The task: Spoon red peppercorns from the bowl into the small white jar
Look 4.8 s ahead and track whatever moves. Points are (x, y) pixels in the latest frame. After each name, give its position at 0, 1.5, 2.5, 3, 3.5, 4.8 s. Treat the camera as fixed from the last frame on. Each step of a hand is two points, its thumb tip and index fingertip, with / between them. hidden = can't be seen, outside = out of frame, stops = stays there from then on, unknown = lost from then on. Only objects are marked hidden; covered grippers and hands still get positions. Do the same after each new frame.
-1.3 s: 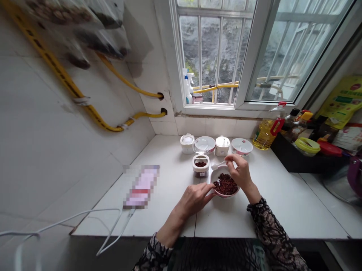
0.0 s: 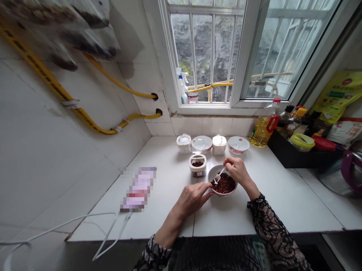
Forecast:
small white plastic spoon: (221, 173) (221, 172) (208, 159) (219, 171) (219, 174) (208, 158)
right hand: (227, 164)/(223, 168) (228, 164)/(224, 166) (216, 158)/(212, 158) (226, 163)/(222, 166) (226, 166)/(222, 168) (219, 157)/(213, 158)

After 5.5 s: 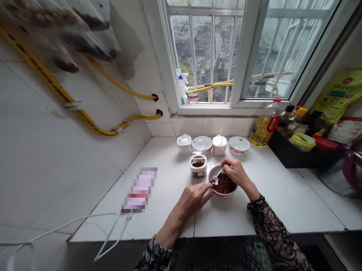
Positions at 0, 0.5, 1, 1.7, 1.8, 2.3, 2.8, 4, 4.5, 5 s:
small white plastic spoon: (218, 174) (220, 173) (215, 158) (219, 172) (219, 174) (218, 176) (220, 172) stops
right hand: (225, 165)/(221, 169) (227, 164)/(223, 168) (225, 156)/(222, 157) (226, 164)/(222, 167) (224, 166)/(220, 169) (225, 168)/(221, 170) (227, 165)/(223, 166) (224, 168)/(220, 171) (228, 165)/(224, 168) (228, 164)/(225, 166)

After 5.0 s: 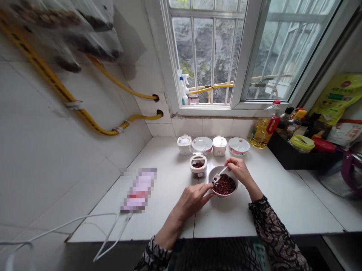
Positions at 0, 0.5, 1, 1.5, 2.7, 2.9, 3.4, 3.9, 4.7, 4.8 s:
small white plastic spoon: (221, 172) (212, 157) (219, 168) (217, 178) (206, 160) (209, 161) (217, 179) (219, 176) (217, 179) (217, 180)
right hand: (228, 165)/(225, 166) (221, 155)/(219, 156) (227, 161)/(223, 164) (222, 170)/(218, 174) (216, 160)/(210, 160) (220, 160)/(215, 160) (223, 171)/(219, 174) (226, 167)/(223, 169) (223, 169)/(220, 173) (222, 171)/(219, 175)

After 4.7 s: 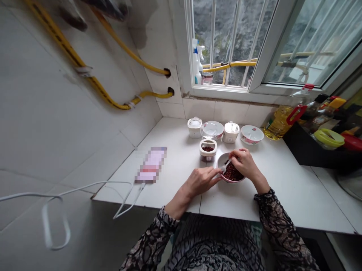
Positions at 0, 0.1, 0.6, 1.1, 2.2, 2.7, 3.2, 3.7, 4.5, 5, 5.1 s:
small white plastic spoon: (226, 166) (226, 166) (230, 162) (226, 147) (234, 155) (232, 159) (227, 161) (232, 159) (227, 162) (226, 165) (226, 165)
right hand: (233, 157)/(230, 160) (232, 158)/(229, 161) (240, 154)/(236, 155) (238, 144)/(234, 144) (242, 151)/(236, 154) (241, 156)/(237, 156) (233, 160)/(230, 163) (237, 154)/(235, 158) (233, 156)/(234, 164) stops

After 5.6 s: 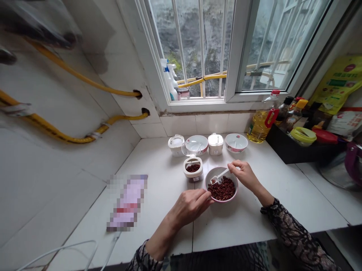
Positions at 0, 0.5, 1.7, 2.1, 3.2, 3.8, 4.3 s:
small white plastic spoon: (220, 175) (205, 160) (218, 173) (215, 164) (221, 170) (218, 175) (219, 177)
right hand: (227, 164)/(232, 174) (215, 153)/(216, 163) (223, 161)/(229, 170) (221, 155)/(225, 165) (224, 163)/(230, 171) (223, 163)/(227, 172) (222, 167)/(228, 174)

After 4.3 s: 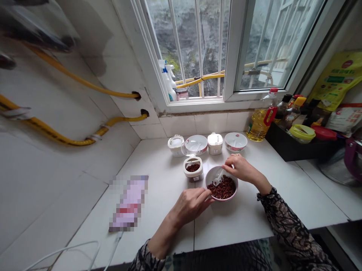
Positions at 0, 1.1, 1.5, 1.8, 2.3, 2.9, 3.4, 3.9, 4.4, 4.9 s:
small white plastic spoon: (219, 176) (218, 173) (208, 159) (202, 164) (218, 173) (217, 174) (217, 170) (201, 164) (218, 176) (219, 173)
right hand: (221, 166)/(228, 173) (223, 162)/(228, 170) (219, 151)/(220, 162) (210, 161)/(212, 168) (219, 164)/(225, 172) (222, 163)/(226, 172) (222, 159)/(228, 168) (210, 160)/(211, 168) (219, 166)/(225, 173) (223, 161)/(228, 171)

